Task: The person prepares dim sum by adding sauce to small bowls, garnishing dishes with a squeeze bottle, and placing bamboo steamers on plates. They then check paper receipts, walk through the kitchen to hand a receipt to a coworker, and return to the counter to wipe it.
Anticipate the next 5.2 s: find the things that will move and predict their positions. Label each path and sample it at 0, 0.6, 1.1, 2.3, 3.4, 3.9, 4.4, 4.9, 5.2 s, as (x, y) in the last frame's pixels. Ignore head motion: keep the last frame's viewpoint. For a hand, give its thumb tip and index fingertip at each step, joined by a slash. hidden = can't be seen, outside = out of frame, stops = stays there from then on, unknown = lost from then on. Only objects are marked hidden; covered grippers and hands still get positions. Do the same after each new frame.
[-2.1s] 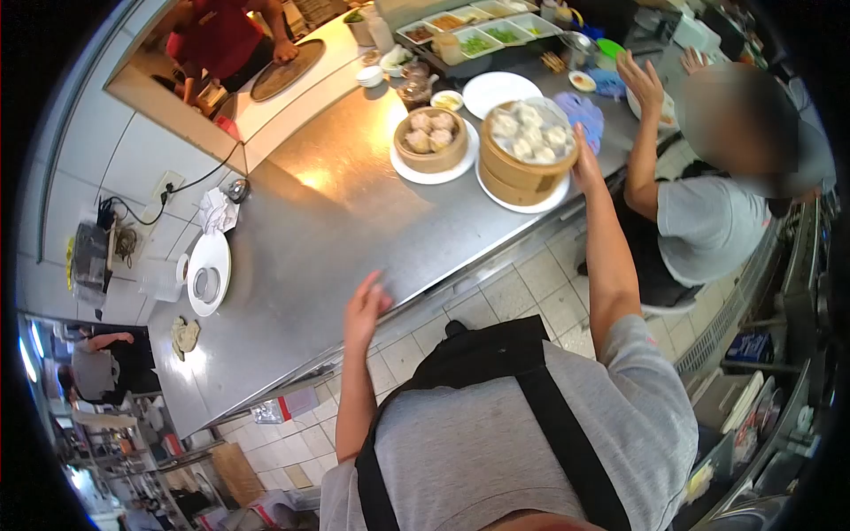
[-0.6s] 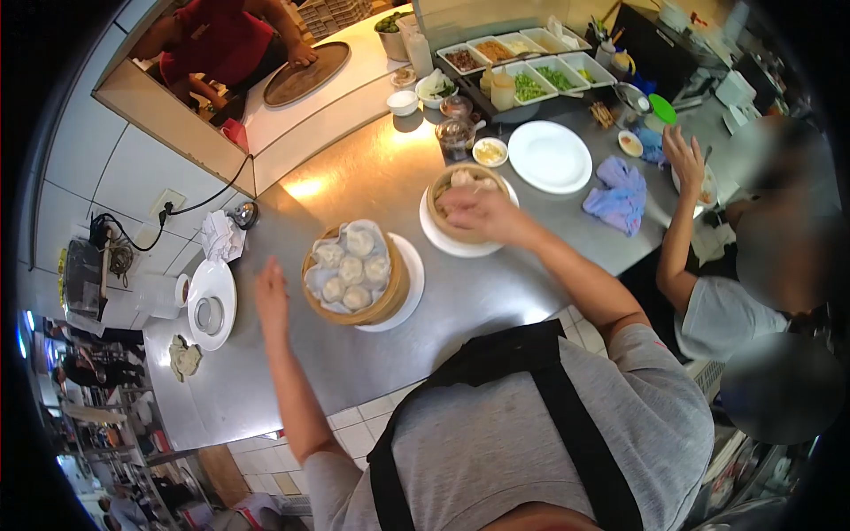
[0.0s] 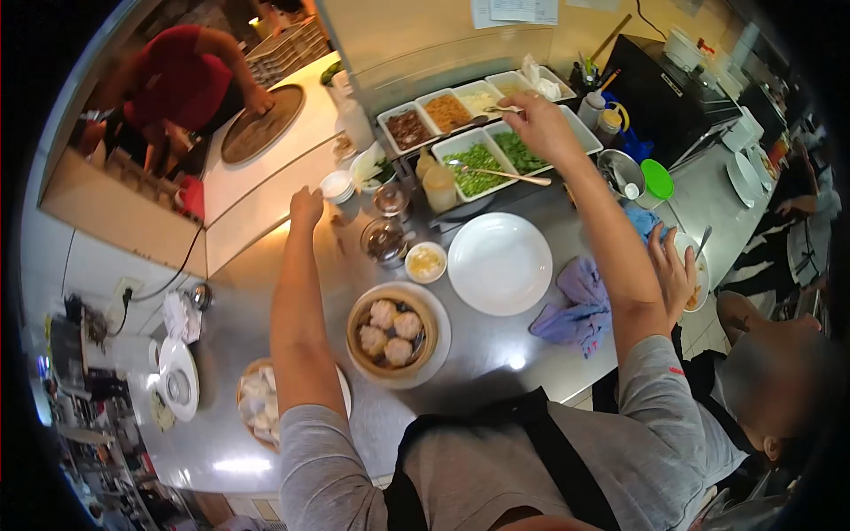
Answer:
small white sauce bowl: (337, 185) (333, 187) (316, 159) (367, 254) (349, 388) (374, 437) (377, 432) (372, 426) (373, 426)
metal tongs: hidden hidden (612, 178) (532, 86) (372, 374) (480, 268) hidden hidden hidden
left hand: (320, 190)/(307, 188) (314, 184)/(315, 181) (312, 171)/(308, 169) (355, 269)/(352, 255) (347, 401)/(341, 374) (367, 450)/(355, 422) (371, 441)/(358, 425) stops
right hand: (507, 116)/(505, 107) (571, 111)/(572, 110) (608, 159)/(606, 156) (546, 77)/(545, 76) (400, 359)/(390, 346) (508, 267)/(496, 239) (625, 136)/(626, 136) (422, 108)/(420, 102) (532, 55)/(547, 35)

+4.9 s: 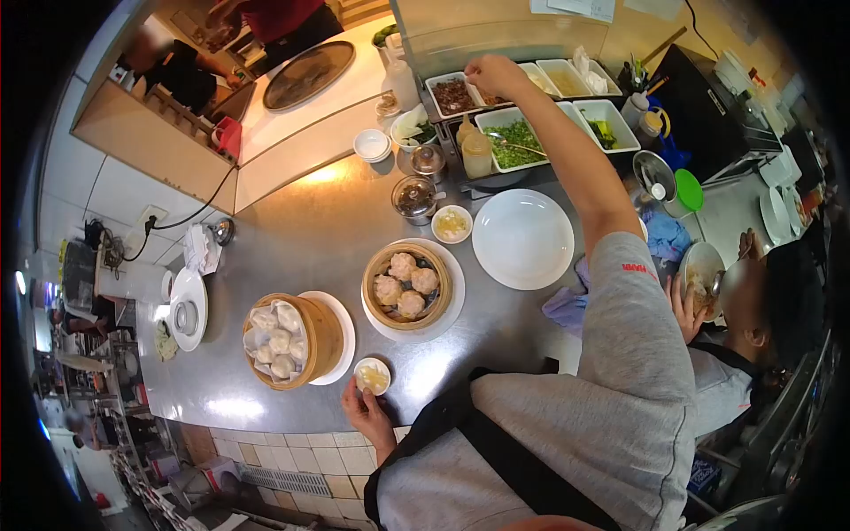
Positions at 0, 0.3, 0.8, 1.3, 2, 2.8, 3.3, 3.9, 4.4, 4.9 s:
clear squeeze bottle of dark sauce: (635, 110) (635, 110) hidden hidden (427, 393) (415, 368) stops
left hand: (367, 390)/(354, 378) (368, 389)/(355, 377) (365, 391)/(338, 382) (379, 389)/(344, 378) (385, 396)/(345, 374) stops
right hand: (471, 78)/(469, 72) (584, 46)/(601, 30) (622, 90)/(643, 69) (636, 47)/(635, 18) (420, 409)/(403, 373) (410, 380)/(403, 372) (395, 377)/(393, 371) (395, 375)/(395, 369) stops

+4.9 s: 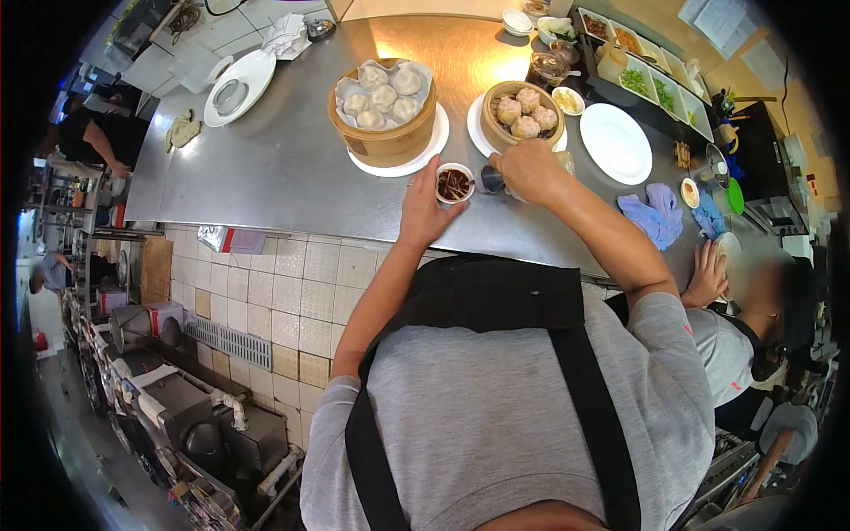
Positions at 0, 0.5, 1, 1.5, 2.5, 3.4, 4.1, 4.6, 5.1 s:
white round underplate: (515, 130) (515, 130) (515, 130) (515, 130) (515, 130) (515, 130) (518, 135) (509, 141) (504, 144)
small white sauce bowl: (453, 183) (453, 184) (457, 183) (464, 179) (510, 56) (498, 3) stops
clear squeeze bottle of dark sauce: (519, 173) (521, 177) (515, 193) (709, 91) hidden (719, 120) stops
purple cloth: (644, 222) (644, 222) (644, 222) (644, 222) (644, 222) (644, 222) (641, 222) (576, 170) (574, 189)
left hand: (465, 205)/(436, 157) (465, 205)/(436, 157) (470, 205)/(438, 155) (479, 202)/(443, 152) (519, 75)/(486, 25) (507, 4)/outside (482, 112)/(471, 104) (480, 146)/(474, 119) (480, 157)/(466, 123)
right hand: (506, 168)/(504, 166) (511, 175)/(510, 170) (504, 209)/(504, 177) (693, 87)/(712, 77) (730, 81)/(739, 76) (696, 106)/(694, 99) (643, 211)/(645, 207) (587, 144)/(579, 133) (575, 164)/(560, 157)

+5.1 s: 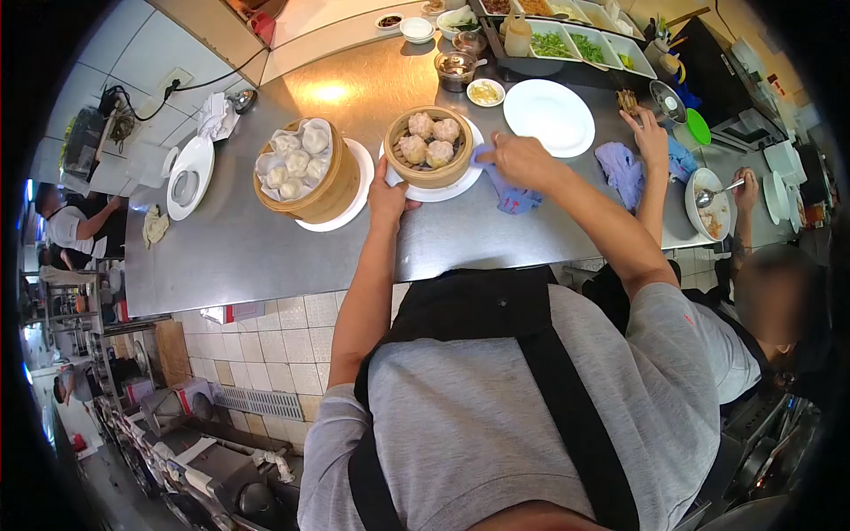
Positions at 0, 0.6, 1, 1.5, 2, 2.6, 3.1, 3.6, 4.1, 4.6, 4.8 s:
bamboo steamer of four pork dumplings: (428, 145) (419, 144) (420, 143) (427, 145) (435, 152) (438, 154) (448, 167) (429, 149) (426, 146) (434, 146) (438, 145)
white round underplate: (433, 159) (433, 157) (434, 154) (436, 158) (444, 163) (443, 164) (451, 180) (437, 164) stops
purple cloth: (510, 183) (493, 189) (443, 218) (504, 170) (497, 225) (527, 213) (517, 221) (469, 241) (535, 192) stops
left hand: (407, 184)/(386, 155) (408, 189)/(377, 160) (403, 192)/(378, 162) (403, 193)/(380, 165) (402, 188)/(382, 164) (404, 192)/(392, 164) (410, 204)/(398, 185) (414, 206)/(385, 184) (410, 198)/(385, 168) (346, 250)/(343, 236) (306, 228)/(303, 216)
right hand: (500, 160)/(483, 157) (473, 187)/(467, 180) (431, 210)/(418, 200) (486, 141)/(476, 135) (481, 218)/(466, 214) (518, 197)/(511, 182) (498, 222)/(482, 214) (447, 222)/(435, 212) (476, 150)/(468, 120) (477, 147)/(471, 133) (478, 146)/(472, 132)

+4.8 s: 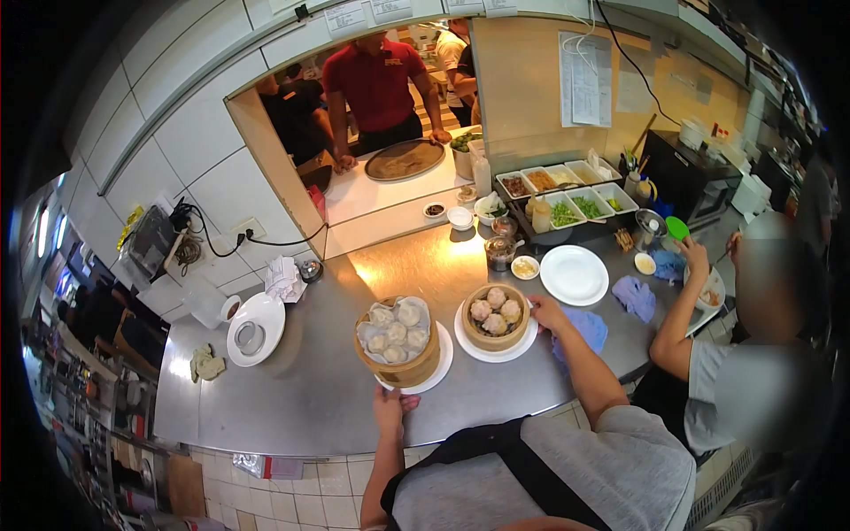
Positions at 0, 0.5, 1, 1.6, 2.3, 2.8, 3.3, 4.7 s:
bamboo steamer of white dumplings: (396, 336) (394, 323) (336, 344) (290, 333) (270, 394) stops
bamboo steamer of chicken feet: (413, 369) (395, 358) (297, 372) (297, 372) (297, 372) (325, 355) (345, 349) (356, 355)
white round underplate: (421, 368) (407, 359) (334, 377) (334, 377) (334, 377) (343, 369) (358, 366) (374, 368)
bamboo steamer of four pork dumplings: (495, 316) (488, 319) (416, 319) (409, 319) (412, 316) (431, 305) stops
white round underplate: (495, 328) (488, 332) (421, 330) (414, 331) (417, 328) (435, 317) stops
yellow-capped bottle of red sauce: (643, 192) hidden hidden hidden hidden hidden hidden (517, 225)
left hand: (397, 390)/(389, 380) (371, 364)/(369, 347) (302, 374)/(303, 367) (255, 347)/(263, 351) (249, 394)/(239, 390) (295, 374)/(304, 370) (330, 391)/(325, 380) (347, 395)/(334, 379)
right hand: (530, 311)/(522, 301) (518, 320)/(518, 312) (449, 316)/(448, 306) (452, 315)/(451, 307) (446, 313)/(447, 311) (468, 305)/(468, 303) (625, 182)/(632, 180) (512, 189)/(509, 202)

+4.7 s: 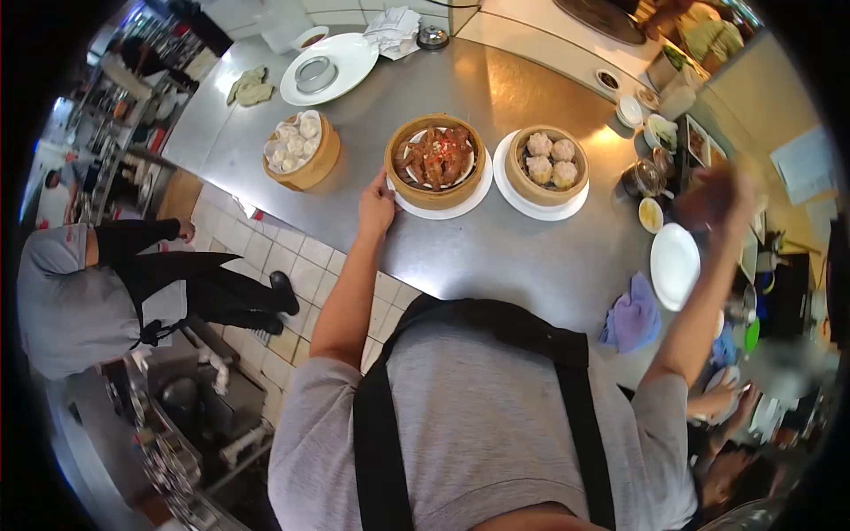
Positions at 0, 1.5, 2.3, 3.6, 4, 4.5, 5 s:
yellow-capped bottle of red sauce: (704, 199) (781, 257) hidden hidden hidden hidden hidden
squeeze bottle of pale yellow oil: (702, 196) (702, 196) (702, 196) (695, 135) (484, 146) (509, 159) (722, 185)
left hand: (392, 192)/(389, 166) (378, 198)/(377, 188) (380, 197)/(379, 188) (382, 204)/(386, 196) stops
right hand: (732, 171)/(715, 172) (776, 242)/(793, 254) (755, 230)/(769, 235) (681, 137)/(704, 129) (510, 156)/(494, 132) (499, 178)/(513, 144) (704, 175)/(728, 190)

